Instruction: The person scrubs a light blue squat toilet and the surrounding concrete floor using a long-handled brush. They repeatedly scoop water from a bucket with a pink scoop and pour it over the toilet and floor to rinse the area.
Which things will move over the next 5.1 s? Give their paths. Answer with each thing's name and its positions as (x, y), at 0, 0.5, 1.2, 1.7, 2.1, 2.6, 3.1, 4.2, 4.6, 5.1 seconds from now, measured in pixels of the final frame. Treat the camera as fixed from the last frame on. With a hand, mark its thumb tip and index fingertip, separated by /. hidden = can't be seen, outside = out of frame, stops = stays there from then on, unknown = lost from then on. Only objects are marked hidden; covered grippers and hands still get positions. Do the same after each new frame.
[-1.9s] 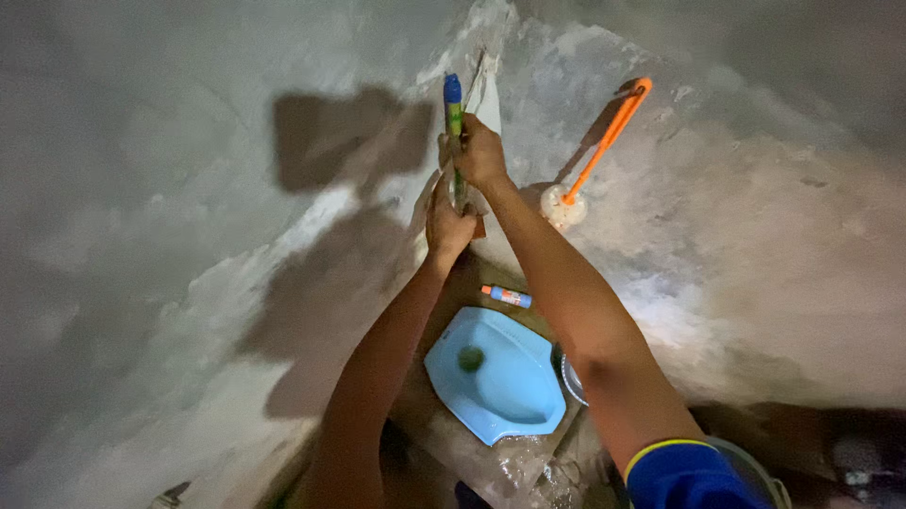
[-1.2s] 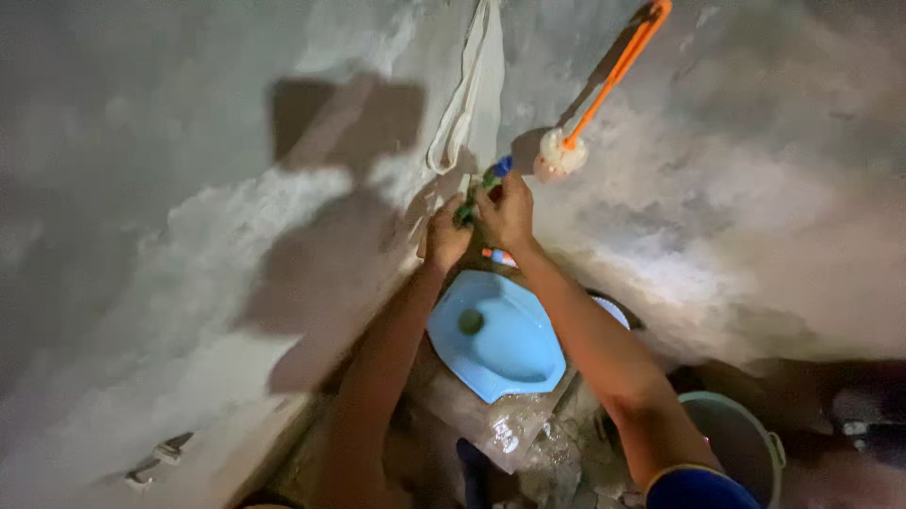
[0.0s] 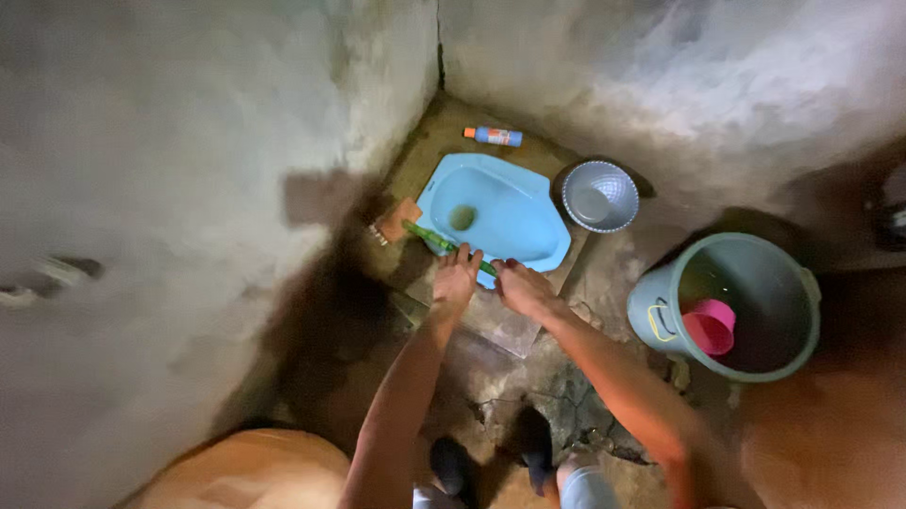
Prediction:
long-handled scrub brush with green handle and orange head: (450, 249) (471, 269) (454, 261) (471, 261) (486, 280) (491, 285) (485, 285) (487, 286) (472, 283) (430, 261)
left hand: (470, 269)/(477, 252) (455, 270)/(453, 252) (445, 263)/(434, 242) (457, 264)/(450, 240) (475, 278)/(462, 257) (475, 279)/(471, 263) (474, 280)/(466, 263) (478, 297)/(470, 269) (464, 298)/(456, 267) (432, 279)/(419, 250)
right hand: (498, 284)/(496, 264) (500, 287)/(492, 272) (482, 281)/(470, 263) (501, 280)/(487, 262) (514, 299)/(500, 281) (519, 307)/(503, 288) (517, 308)/(501, 287) (519, 303)/(501, 282) (502, 300)/(482, 280) (450, 267)/(438, 255)

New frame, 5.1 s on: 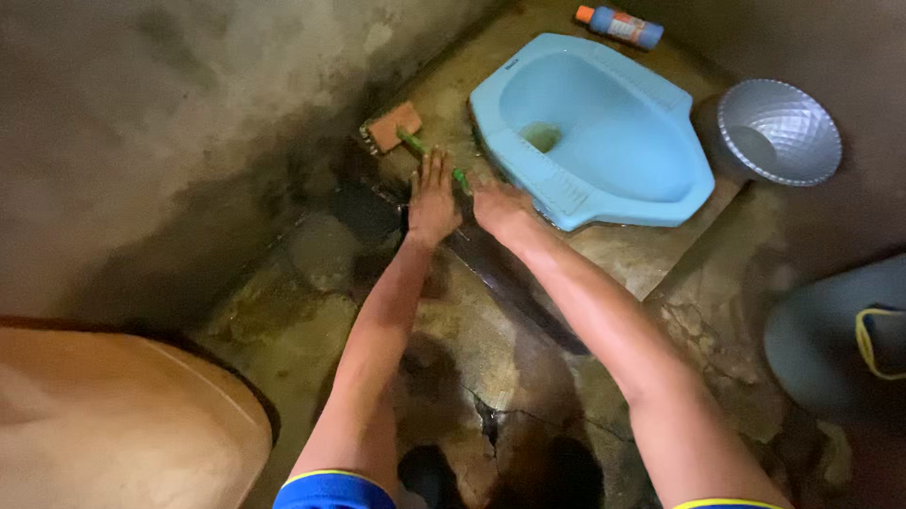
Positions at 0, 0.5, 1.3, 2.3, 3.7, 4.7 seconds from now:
long-handled scrub brush with green handle and orange head: (459, 177) (507, 187) (574, 226) (644, 242) (639, 286) (697, 295)
left hand: (454, 206)/(446, 152) (492, 197)/(495, 157) (510, 208)/(511, 179) (552, 235)/(548, 214) (569, 264)/(563, 225) (580, 284)/(589, 238)
right hand: (485, 193)/(473, 173) (538, 210)/(523, 178) (627, 262)/(595, 224) (566, 265)/(568, 252) (674, 337)/(654, 288) (738, 339)/(708, 293)

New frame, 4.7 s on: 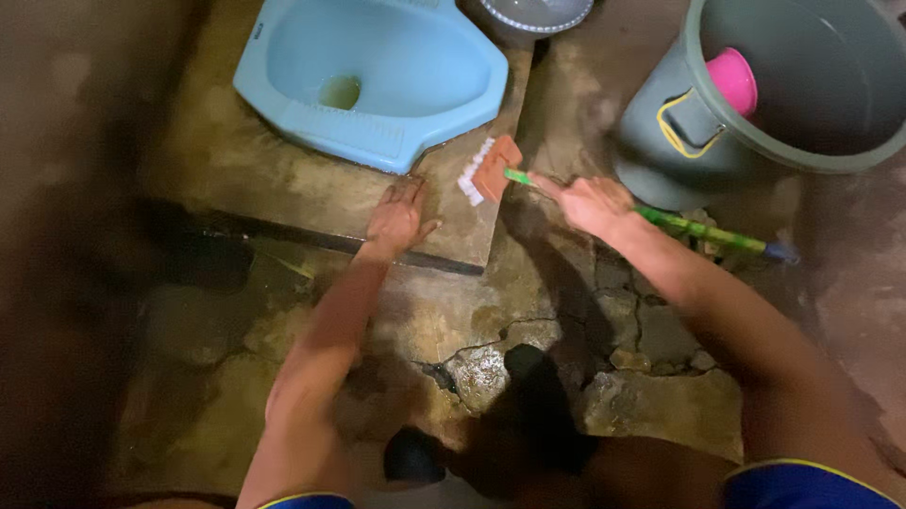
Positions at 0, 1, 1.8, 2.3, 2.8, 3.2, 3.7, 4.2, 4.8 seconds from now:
long-handled scrub brush with green handle and orange head: (527, 180) (515, 196) (508, 180) (511, 189) (471, 198) (460, 202) (447, 177) (460, 167) (452, 176)
left hand: (439, 223)/(423, 178) (442, 225)/(432, 180) (435, 226)/(429, 184) (440, 233)/(428, 186) (434, 237)/(420, 185) (408, 238)/(391, 186) (406, 245)/(384, 189) (408, 240)/(371, 185) (398, 235)/(369, 181)
right hand: (574, 199)/(534, 172) (552, 213)/(511, 186) (537, 200)/(510, 175) (544, 206)/(513, 175) (506, 213)/(475, 180) (490, 225)/(461, 191) (480, 207)/(451, 168) (485, 194)/(464, 156) (473, 199)/(457, 162)

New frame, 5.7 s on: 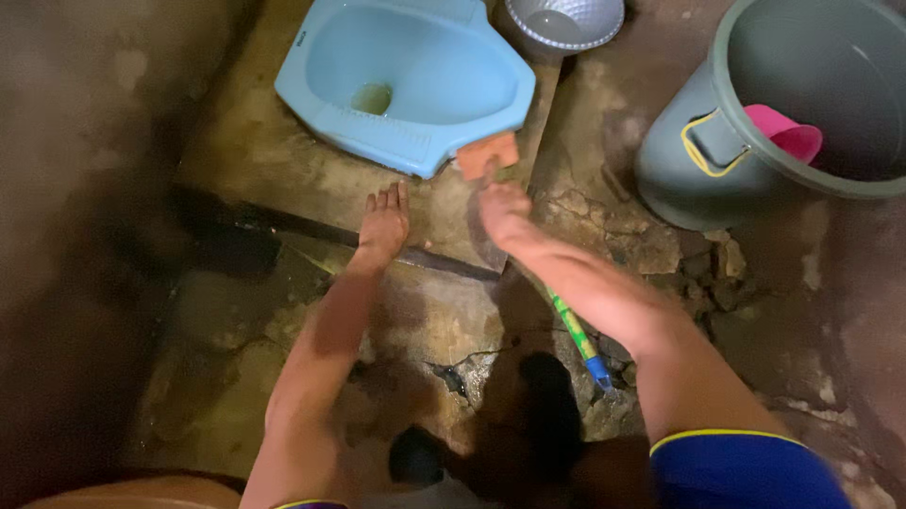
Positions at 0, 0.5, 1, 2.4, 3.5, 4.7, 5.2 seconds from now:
long-handled scrub brush with green handle and orange head: (493, 170) (499, 170) (531, 216) (511, 187) (336, 124) (222, 150) (239, 164)
left hand: (401, 211)/(398, 177) (418, 249)/(392, 189) (406, 225)/(375, 190) (398, 201)/(373, 174) (408, 205)/(373, 169) (365, 227)/(320, 196) (364, 227)/(317, 201)
right hand: (497, 196)/(495, 156) (503, 193)/(503, 155) (468, 205)/(428, 172) (453, 191)/(414, 160) (407, 204)/(400, 164) (364, 194)/(343, 156) (373, 193)/(331, 167)

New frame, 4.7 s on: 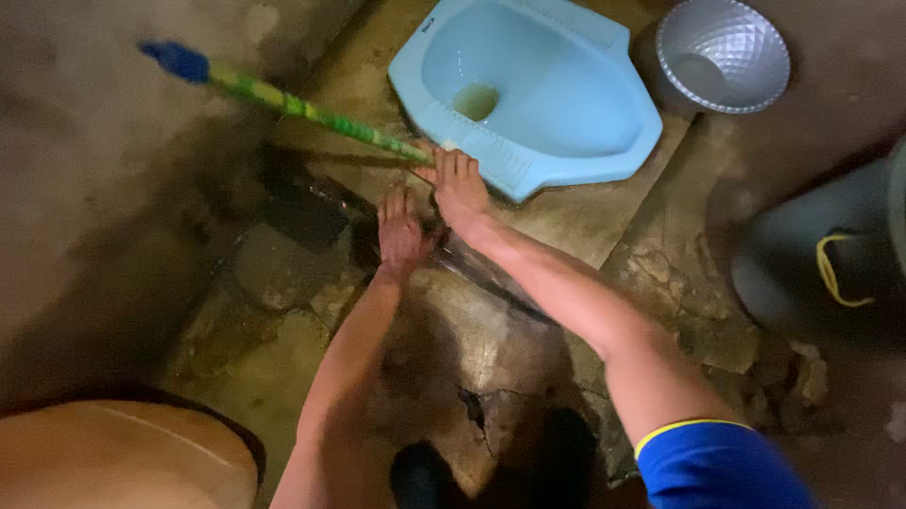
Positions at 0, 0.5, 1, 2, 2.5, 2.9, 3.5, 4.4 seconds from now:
long-handled scrub brush with green handle and orange head: (333, 122) (345, 140) (398, 202) (568, 105) (487, 60) (579, 94) (574, 88) (508, 59)
left hand: (442, 228)/(407, 186) (442, 228)/(402, 190) (450, 234)/(420, 186) (457, 222)/(438, 176) (477, 219)/(445, 169) (480, 219)/(450, 165) (481, 218)/(445, 159) unknown
right hand: (454, 199)/(445, 155) (463, 200)/(431, 164) (501, 218)/(497, 183) (526, 201)/(535, 156) (463, 147)/(485, 110) (522, 193)/(544, 154) (517, 196)/(535, 161) (481, 170)/(489, 134)

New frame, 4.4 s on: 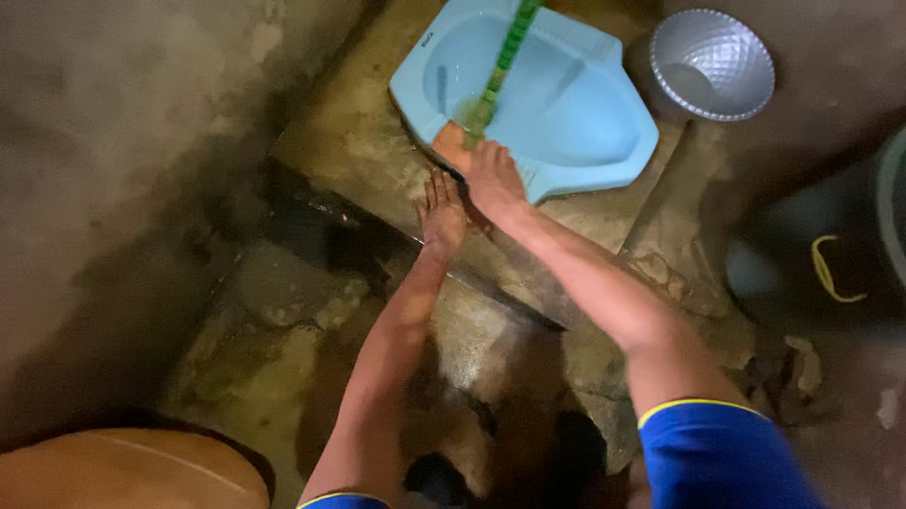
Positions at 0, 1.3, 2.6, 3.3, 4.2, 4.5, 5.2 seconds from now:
long-handled scrub brush with green handle and orange head: (501, 71) (636, 149) (567, 188) (592, 209) (543, 187) (515, 179) (524, 182)
right hand: (478, 177)/(484, 143) (543, 192)/(541, 133) (508, 161)/(483, 133) (535, 186)/(507, 151) (590, 215)/(554, 189) (557, 207)/(526, 178) (568, 211)/(537, 178)

